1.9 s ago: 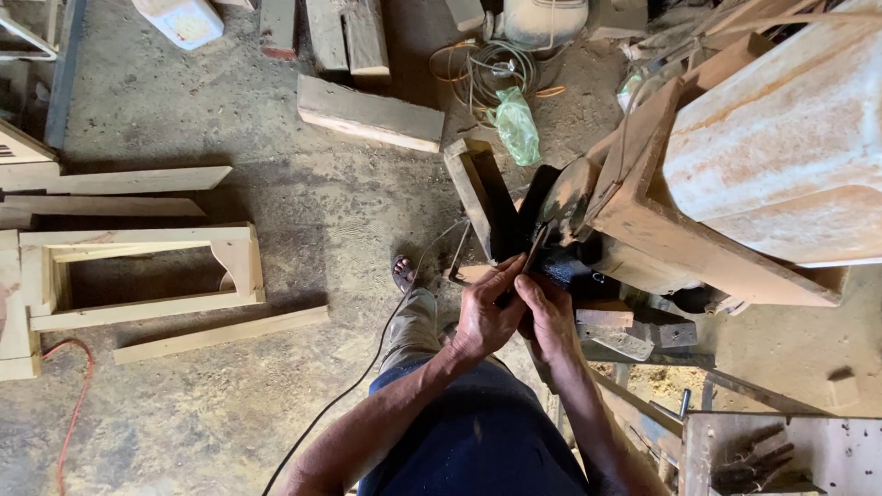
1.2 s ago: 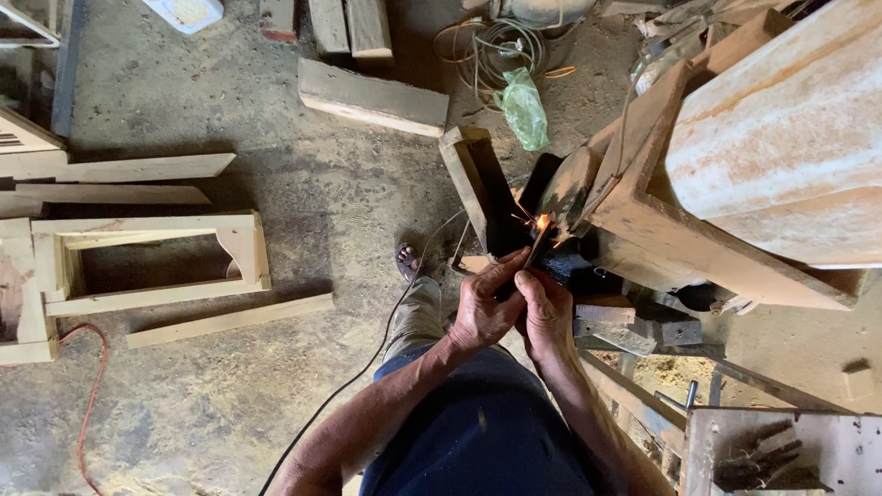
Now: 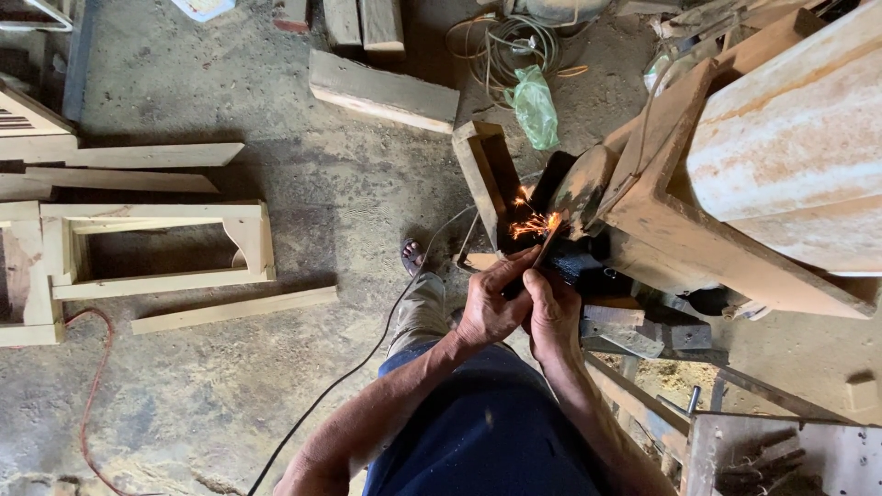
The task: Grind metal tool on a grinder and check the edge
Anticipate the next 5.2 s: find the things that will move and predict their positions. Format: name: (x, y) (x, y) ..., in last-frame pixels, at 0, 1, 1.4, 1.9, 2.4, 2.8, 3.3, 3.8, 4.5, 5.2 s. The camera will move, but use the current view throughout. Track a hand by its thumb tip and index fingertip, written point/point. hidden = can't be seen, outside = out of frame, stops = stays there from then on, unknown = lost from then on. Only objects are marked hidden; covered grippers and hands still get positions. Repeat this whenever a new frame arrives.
flat steel blade: (543, 254) (543, 257) (543, 256) (541, 255) (511, 324) (504, 350) (502, 348) (531, 288) (545, 272) (544, 271)
left hand: (538, 283)/(537, 251) (538, 288)/(537, 256) (537, 284)/(537, 252) (542, 279)/(542, 249) (497, 356)/(487, 361) (474, 387)/(486, 379) (472, 384)/(480, 373) (523, 319)/(529, 293) (542, 298)/(548, 266) (537, 300)/(546, 264)
right hand: (521, 264)/(519, 266) (517, 270)/(517, 272) (518, 268)/(520, 270) (525, 264)/(525, 264) (511, 345)/(510, 349) (494, 389)/(514, 407) (498, 387)/(534, 379) (538, 302)/(512, 333) (546, 275)/(520, 294) (544, 275)/(520, 293)

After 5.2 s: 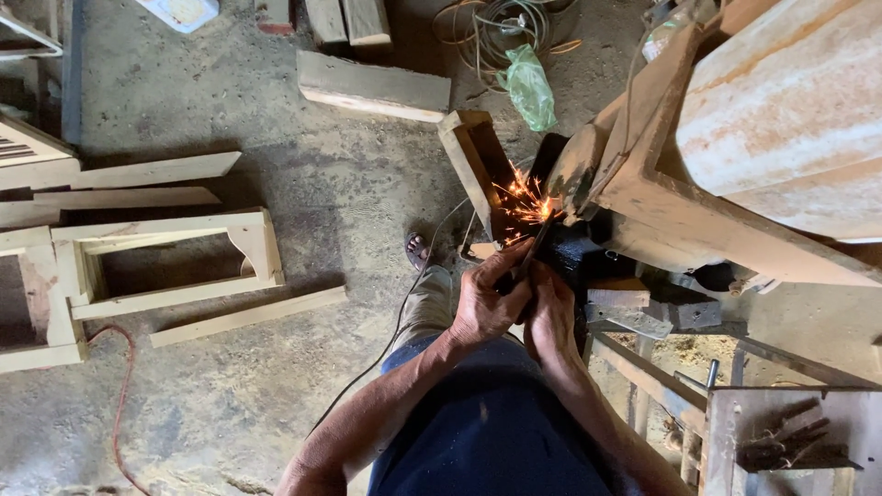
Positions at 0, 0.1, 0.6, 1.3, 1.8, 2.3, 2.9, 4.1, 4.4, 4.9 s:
flat steel blade: (533, 251) (534, 249) (531, 247) (532, 249) (534, 250) (532, 246) (528, 247) (515, 290) (493, 331) (486, 344)
left hand: (528, 281)/(534, 244) (529, 281)/(533, 244) (529, 282)/(531, 244) (529, 281)/(531, 245) (527, 281)/(527, 245) (525, 279)/(528, 243) (526, 276)/(531, 238) (503, 319)/(511, 297) (465, 374)/(470, 368) (457, 379)/(485, 355)
right hand: (535, 255)/(512, 276) (533, 255)/(512, 276) (539, 252)/(520, 269) (533, 250)/(514, 263) (532, 253)/(516, 267) (532, 249)/(512, 269) (538, 251)/(516, 261) (518, 300)/(508, 329) (483, 373)/(503, 387) (469, 388)/(493, 400)

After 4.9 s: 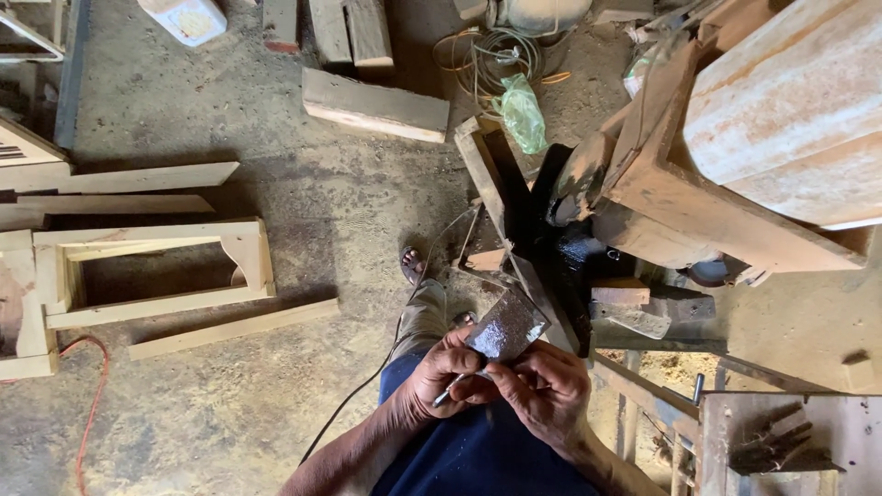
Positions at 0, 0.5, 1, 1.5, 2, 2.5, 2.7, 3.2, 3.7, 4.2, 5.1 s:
flat steel blade: (504, 328) (529, 266) (546, 254) (548, 251) (549, 249) stops
left hand: (475, 363)/(500, 341) (522, 299)/(523, 268) (545, 281)/(549, 246) (546, 280)/(549, 245) (547, 275)/(547, 243) (548, 273)/(547, 241) stops
right hand: (490, 367)/(512, 380) (537, 287)/(521, 322) (546, 271)/(519, 298) (550, 265)/(526, 296) (543, 253)/(525, 277) (542, 252)/(531, 277) (541, 251)/(530, 275) (541, 248)/(527, 275) (539, 255)/(525, 273) (536, 259)/(524, 270) (535, 248)/(523, 271)

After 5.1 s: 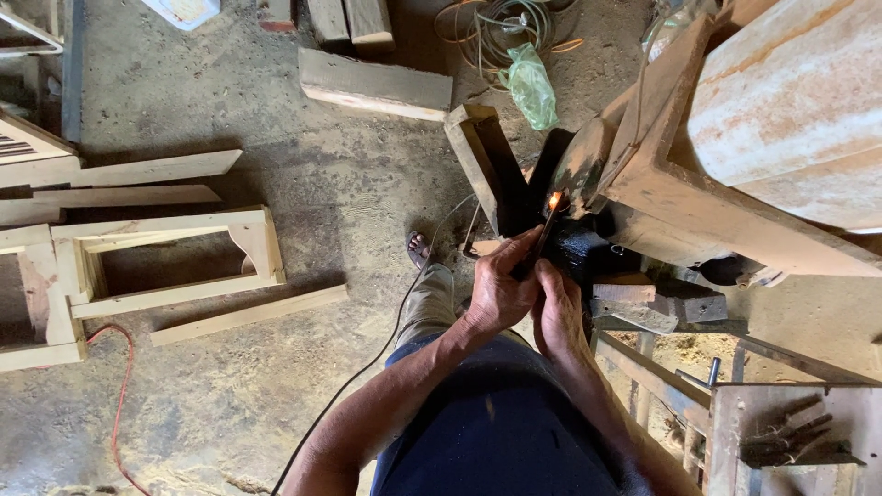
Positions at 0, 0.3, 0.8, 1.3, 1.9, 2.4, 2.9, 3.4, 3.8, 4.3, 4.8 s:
flat steel blade: (542, 238) (542, 237) (545, 240) (544, 242) (542, 241) (543, 243) (505, 314) (515, 329) (513, 329) (516, 316) (531, 251)
left hand: (540, 267)/(541, 229) (539, 267)/(540, 229) (541, 272)/(540, 235) (543, 271)/(540, 235) (540, 268)/(540, 233) (540, 273)/(540, 235) (483, 352)/(493, 346) (486, 356)/(509, 348) (484, 351)/(518, 352) (491, 355)/(497, 350) (526, 286)/(525, 253)
right hand: (529, 245)/(517, 268) (528, 246)/(517, 267) (532, 261)/(517, 262) (533, 256)/(515, 273) (534, 264)/(524, 297) (526, 257)/(515, 288) (505, 362)/(521, 374) (494, 381)/(511, 388) (491, 378)/(506, 388) (505, 363)/(512, 372) (515, 269)/(505, 262)

